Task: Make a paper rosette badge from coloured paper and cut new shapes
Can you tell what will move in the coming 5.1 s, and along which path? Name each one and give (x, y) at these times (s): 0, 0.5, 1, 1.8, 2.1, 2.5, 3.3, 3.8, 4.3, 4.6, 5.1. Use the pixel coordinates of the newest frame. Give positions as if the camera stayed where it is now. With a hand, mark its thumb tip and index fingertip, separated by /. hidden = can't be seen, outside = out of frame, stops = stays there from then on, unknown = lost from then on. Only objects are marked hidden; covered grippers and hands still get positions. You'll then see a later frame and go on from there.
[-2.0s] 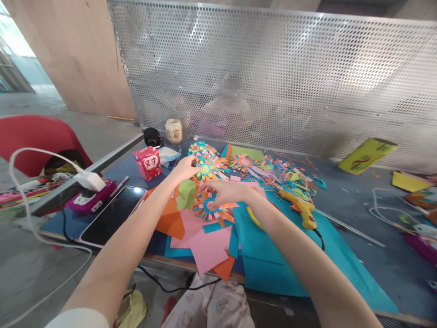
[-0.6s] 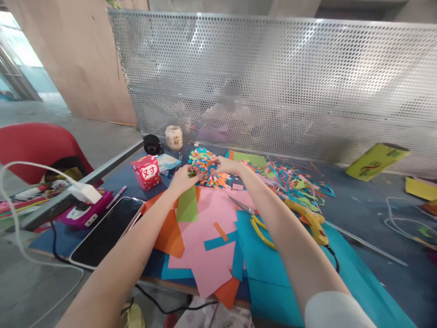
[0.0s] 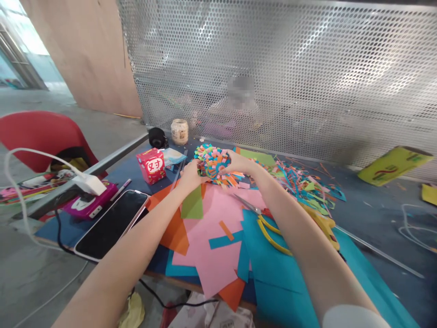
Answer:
small green and pink paper rosette: (255, 166) (255, 166) (255, 166) (255, 166) (255, 166) (255, 166) (251, 166) (256, 160) (214, 132) (208, 146) (212, 150)
light green paper piece: (193, 204) (192, 219) (200, 212) stops
left hand: (211, 178)/(203, 162) (221, 203)/(205, 196) (211, 171)/(202, 146) (216, 158)/(208, 141) (216, 160)/(207, 142) (218, 158)/(199, 131) (216, 158)/(216, 140) (210, 152)/(215, 141) (205, 157)/(210, 152) (199, 151)/(205, 147) (198, 154)/(203, 150)

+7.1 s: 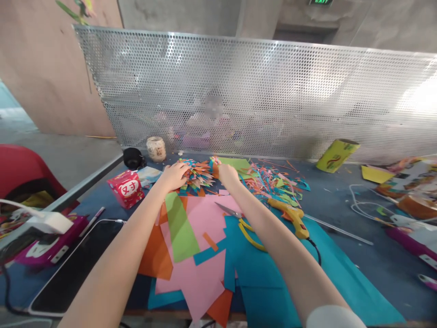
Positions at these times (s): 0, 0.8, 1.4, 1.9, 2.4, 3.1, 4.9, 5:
stack of multicoloured fringed paper rosettes: (195, 175) (192, 177) (197, 175) (204, 172) stops
small green and pink paper rosette: (212, 168) (196, 166) (197, 166) hidden hidden hidden hidden hidden
scissors with yellow and red handles: (243, 222) (243, 222) (243, 222) (243, 222) (244, 223) (268, 224) (245, 221) (245, 221)
light green paper piece: (181, 227) (181, 227) (181, 227) (181, 227) (197, 232) (228, 243) (205, 181) (206, 182)
left hand: (185, 176)/(191, 167) (184, 174)/(190, 166) (184, 170)/(189, 163) (195, 186)/(192, 178) unknown

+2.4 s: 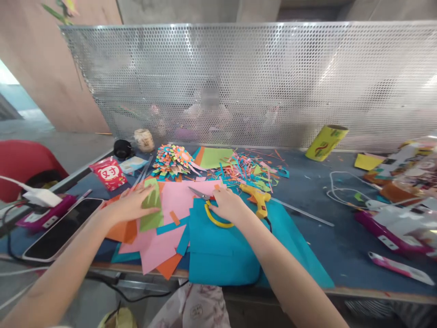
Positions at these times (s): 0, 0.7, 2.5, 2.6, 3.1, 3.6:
scissors with yellow and red handles: (211, 203) (217, 199) (201, 198) stops
light green paper piece: (160, 207) (176, 212) (168, 163) (169, 164) (172, 168) (172, 174)
right hand: (210, 205)/(213, 196) (185, 205)/(180, 199) (195, 206)/(209, 198) stops

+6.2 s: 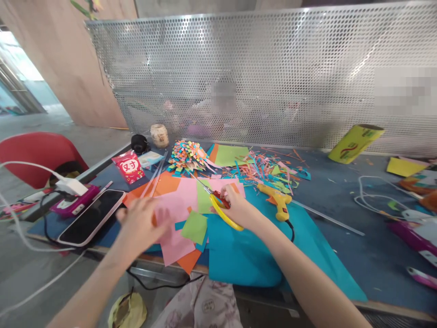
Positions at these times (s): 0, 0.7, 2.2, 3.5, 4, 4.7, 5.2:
scissors with yellow and red handles: (217, 200) (221, 195) (225, 193) stops
light green paper piece: (195, 228) (186, 193) (201, 169) (198, 166) stops
left hand: (168, 216)/(158, 200) (183, 199)/(179, 182) (206, 175)/(201, 174) (202, 173)/(195, 173) (197, 169)/(190, 169) (199, 171)/(192, 172) (199, 171)/(192, 172)
right hand: (210, 209)/(223, 199) (211, 202)/(224, 195) (215, 203)/(225, 196) stops

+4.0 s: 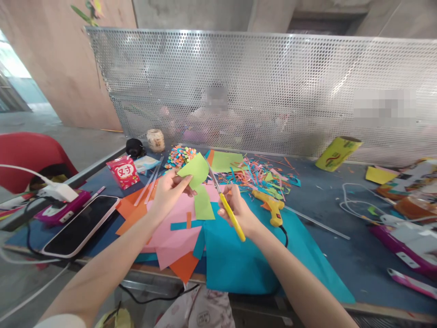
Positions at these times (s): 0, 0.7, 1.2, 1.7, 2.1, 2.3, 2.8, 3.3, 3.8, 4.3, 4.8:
left hand: (195, 176)/(188, 175) (197, 178)/(190, 178) (198, 178)/(190, 178) (193, 173)/(186, 180) (192, 173)/(186, 175) (189, 171)/(184, 172) (187, 170)/(182, 169) (189, 172)/(184, 172) (186, 171)/(183, 170) stops

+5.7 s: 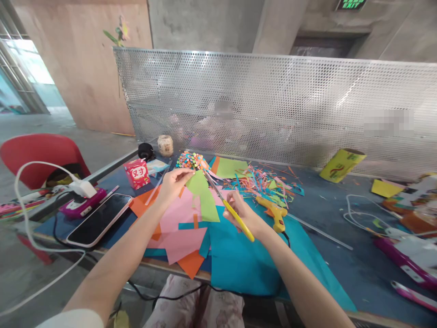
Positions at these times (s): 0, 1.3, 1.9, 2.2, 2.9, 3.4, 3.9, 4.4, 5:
light green paper piece: (197, 183) (204, 181) (204, 180) (204, 178) (205, 178) (206, 177) (204, 175) (206, 178) (206, 180)
left hand: (193, 174)/(194, 174) (209, 193)/(205, 184) (209, 192)/(206, 183) (206, 188)/(203, 179) (205, 188)/(201, 183) (204, 185)/(199, 183) (198, 179)/(195, 178) (202, 183)/(198, 181) (201, 184)/(198, 182)

